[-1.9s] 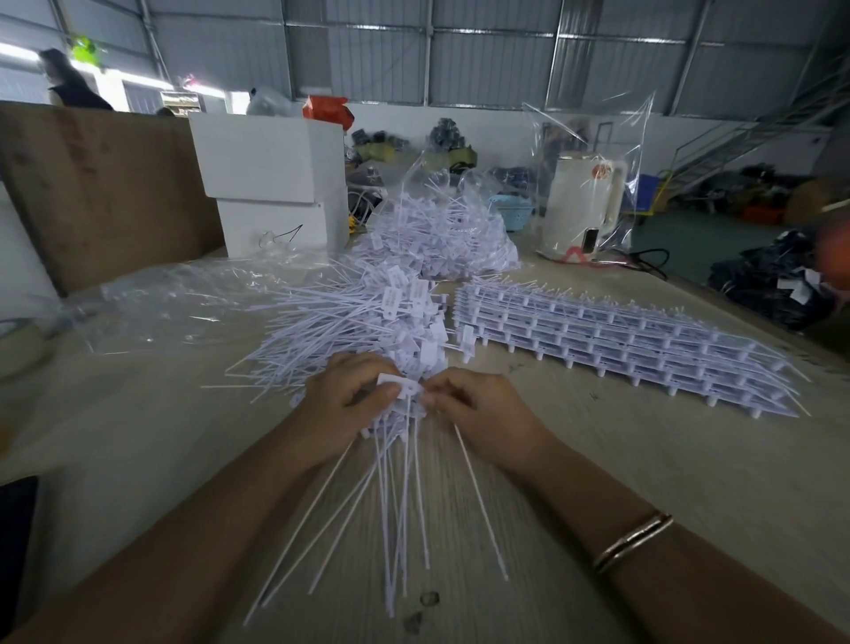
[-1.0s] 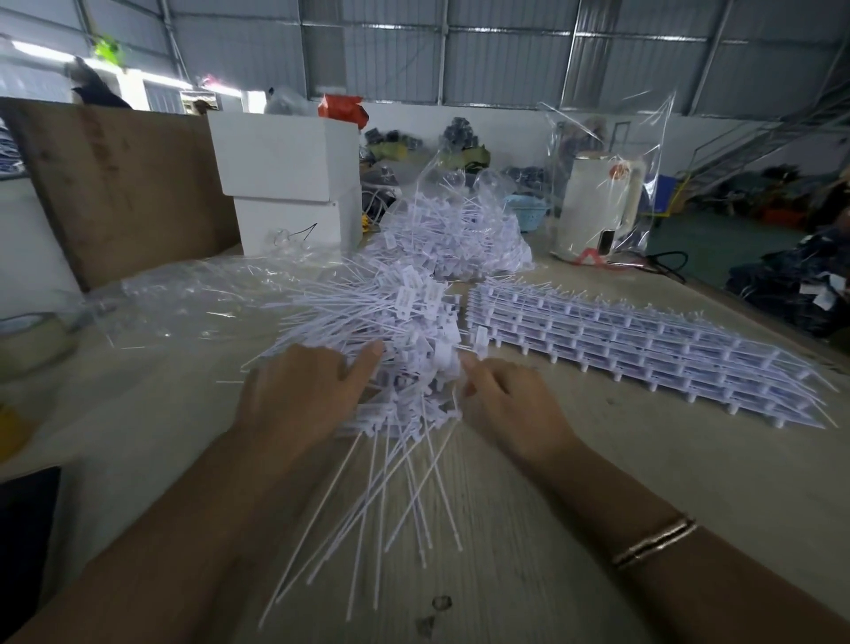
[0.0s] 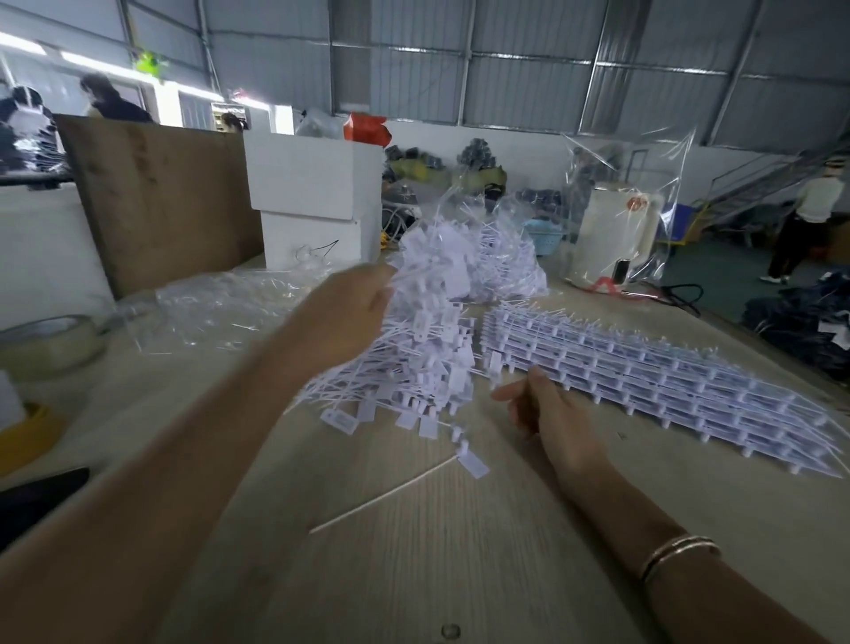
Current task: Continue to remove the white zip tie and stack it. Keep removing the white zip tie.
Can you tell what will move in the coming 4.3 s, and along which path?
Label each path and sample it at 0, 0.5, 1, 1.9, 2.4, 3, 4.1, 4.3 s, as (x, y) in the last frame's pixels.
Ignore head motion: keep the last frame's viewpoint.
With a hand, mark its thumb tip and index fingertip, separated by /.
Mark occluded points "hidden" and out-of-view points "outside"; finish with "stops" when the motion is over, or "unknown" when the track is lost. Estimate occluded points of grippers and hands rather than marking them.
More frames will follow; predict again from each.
bunch of white zip ties: (418, 272) (404, 312) hidden hidden hidden hidden hidden hidden
single white zip tie: (422, 475) (422, 475) (422, 475) (442, 454) (378, 310) hidden hidden hidden
left hand: (390, 281)/(396, 275) (385, 322)/(392, 291) (413, 415)/(409, 423) (408, 449)/(403, 443) (364, 316)/(366, 324) (500, 420)/(501, 423) (511, 361)/(524, 389) (517, 360)/(525, 382)
right hand: (537, 365)/(494, 399) (528, 366)/(487, 404) (535, 367)/(492, 402) (526, 368)/(487, 408) (535, 364)/(490, 396) (530, 376)/(515, 383) (542, 365)/(528, 354) (538, 388)/(525, 358)

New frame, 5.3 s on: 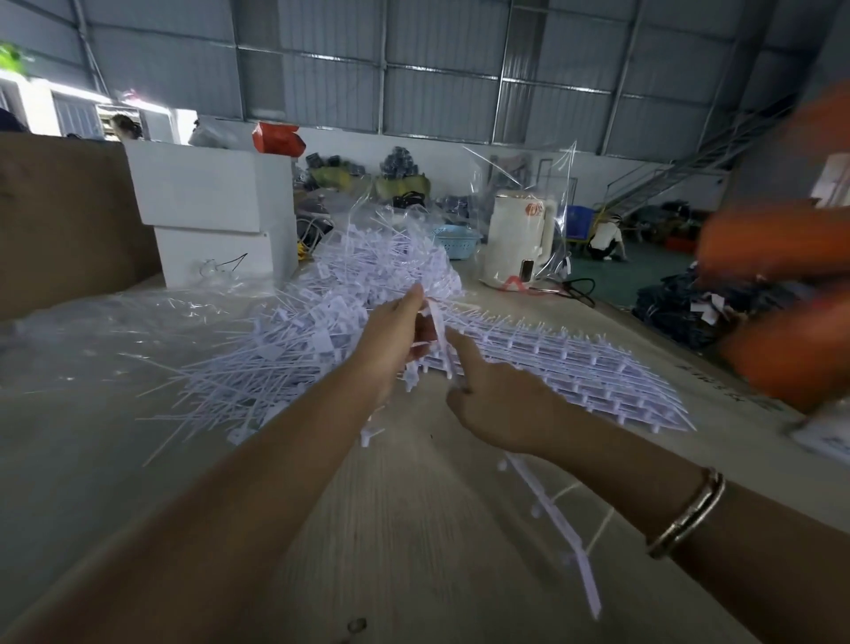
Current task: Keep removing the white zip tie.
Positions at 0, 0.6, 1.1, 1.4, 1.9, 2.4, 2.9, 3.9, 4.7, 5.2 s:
strip of white zip ties: (502, 445) (435, 419) (408, 349) (406, 357) (404, 355) (395, 375) (480, 303) (513, 439) (516, 438) (523, 437)
left hand: (416, 286)/(437, 309) (439, 402)/(446, 394) (364, 401)/(374, 418) (334, 415)/(345, 428) (342, 409)/(340, 418) (329, 413)/(313, 419) (309, 425)/(325, 419) (355, 454)/(362, 443) (362, 428)/(370, 437) (370, 452)/(359, 458)
right hand: (443, 382)/(438, 316) (428, 311)/(418, 266) (413, 354)/(420, 294) (420, 390)/(390, 345) (421, 433)/(396, 418) (408, 346)/(400, 337) (410, 334)/(439, 356) (368, 457)/(372, 435) (370, 455)/(377, 433) (386, 444)/(388, 449)

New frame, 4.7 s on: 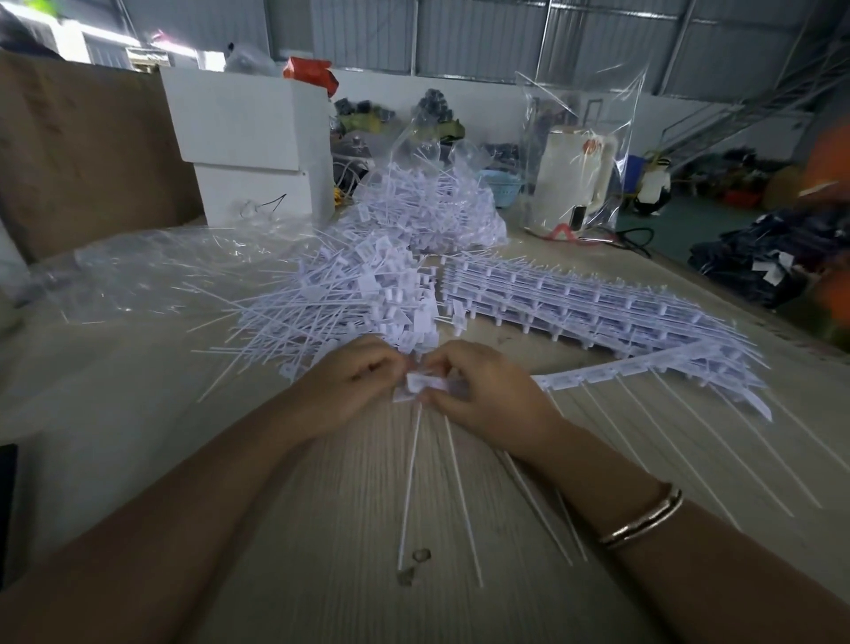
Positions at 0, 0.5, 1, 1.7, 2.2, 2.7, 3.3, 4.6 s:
strip of white zip ties: (571, 381) (578, 382) (562, 380) (585, 382) (553, 387) (553, 390) (523, 389) (481, 387)
left hand: (407, 365)/(414, 374) (414, 389)/(403, 395) (424, 365)/(404, 387) (407, 368)/(392, 373) (420, 372)/(407, 383) (404, 352)/(404, 342) (420, 362)/(406, 367) (403, 341)/(403, 334)
right hand: (415, 392)/(421, 371) (430, 383)/(432, 388) (406, 390)/(417, 356) (462, 368)/(458, 364) (441, 385)/(437, 370) (440, 374)/(435, 355) (441, 367)/(435, 372) (434, 373)/(434, 354)

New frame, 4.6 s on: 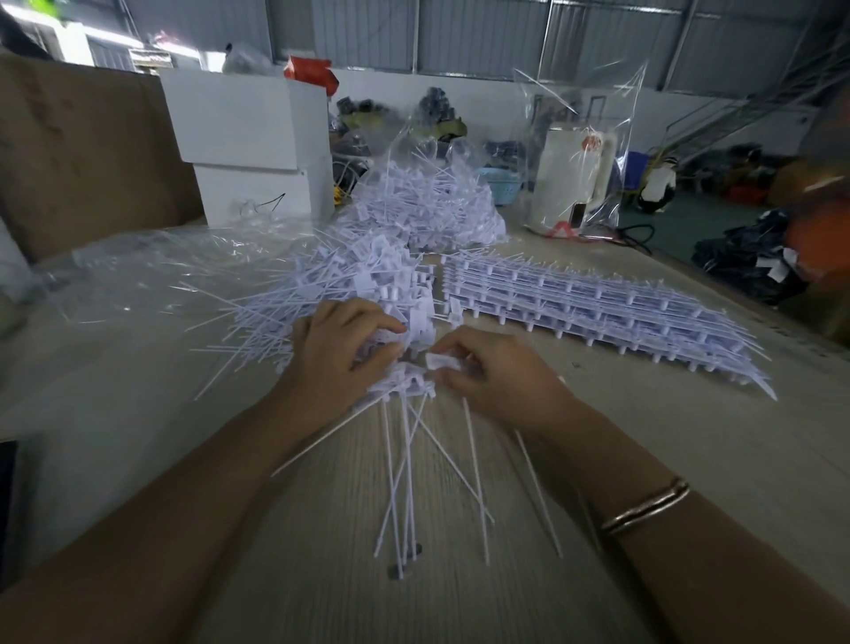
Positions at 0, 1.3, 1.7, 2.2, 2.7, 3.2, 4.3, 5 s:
strip of white zip ties: (478, 385) (462, 380) (522, 386) (450, 371) (520, 398) hidden hidden hidden
bunch of white zip ties: (401, 436) (401, 436) (401, 436) (401, 436) (401, 436) (401, 436) (358, 186) (356, 236)
left hand: (399, 340)/(400, 333) (412, 350)/(409, 365) (401, 345)/(394, 348) (417, 351)/(412, 362) (395, 338)/(391, 343) (376, 323)/(315, 384) (327, 215)/(333, 194) (328, 266)/(332, 233)
right hand: (431, 372)/(431, 353) (429, 377)/(429, 355) (482, 337)/(476, 348) (425, 375)/(425, 348) (473, 339)/(464, 353) (461, 337)/(461, 379) (514, 301)/(471, 332) (506, 308)/(467, 341)

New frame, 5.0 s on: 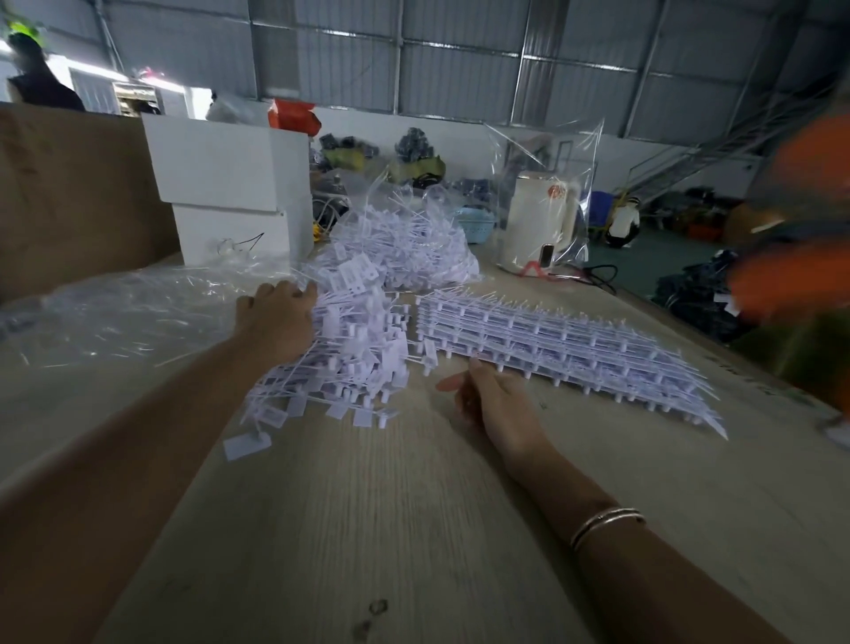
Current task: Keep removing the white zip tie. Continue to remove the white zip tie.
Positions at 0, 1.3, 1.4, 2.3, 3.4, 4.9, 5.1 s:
strip of white zip ties: hidden hidden hidden (558, 326) (523, 237) (433, 389) (422, 387)
strip of white zip ties: hidden hidden hidden hidden hidden (535, 390) (559, 376)
pile of loose white zip ties: (332, 352) (333, 341) (335, 344) (315, 339) stops
left hand: (305, 310)/(310, 277) (360, 396)/(332, 298) (360, 406)/(330, 294) (464, 445)/(491, 433) (474, 377)/(501, 375) (377, 406)/(385, 405) (370, 406)/(376, 408)
right hand: (476, 355)/(439, 387) (455, 364)/(426, 400) (453, 366)/(425, 402) (528, 346)/(510, 321) (532, 232)/(525, 225) (456, 316)/(481, 329) (429, 330)/(474, 350)

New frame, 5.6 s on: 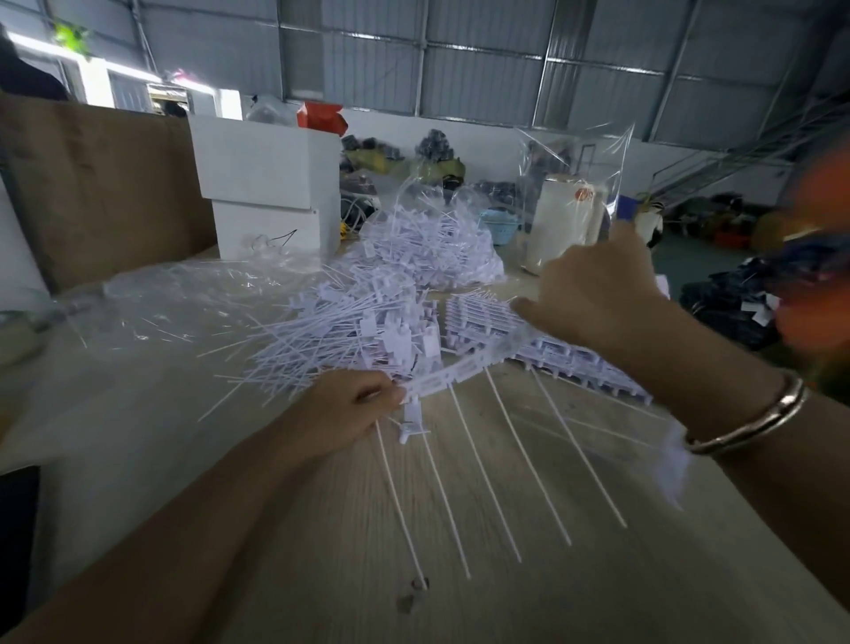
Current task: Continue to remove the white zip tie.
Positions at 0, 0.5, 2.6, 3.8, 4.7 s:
strip of white zip ties: (489, 359) (492, 380) (480, 414) (544, 423) (572, 427)
strip of white zip ties: (668, 425) (715, 403) (603, 298) (598, 348) (598, 348)
left hand: (401, 390)/(390, 414) (383, 375)/(379, 402) (366, 381)/(376, 377) (400, 413)/(399, 427) (409, 430)/(410, 430)
right hand: (505, 283)/(569, 301) (619, 378)/(634, 364) (483, 293)/(514, 283) (412, 422)/(417, 400) (445, 378)/(445, 387)

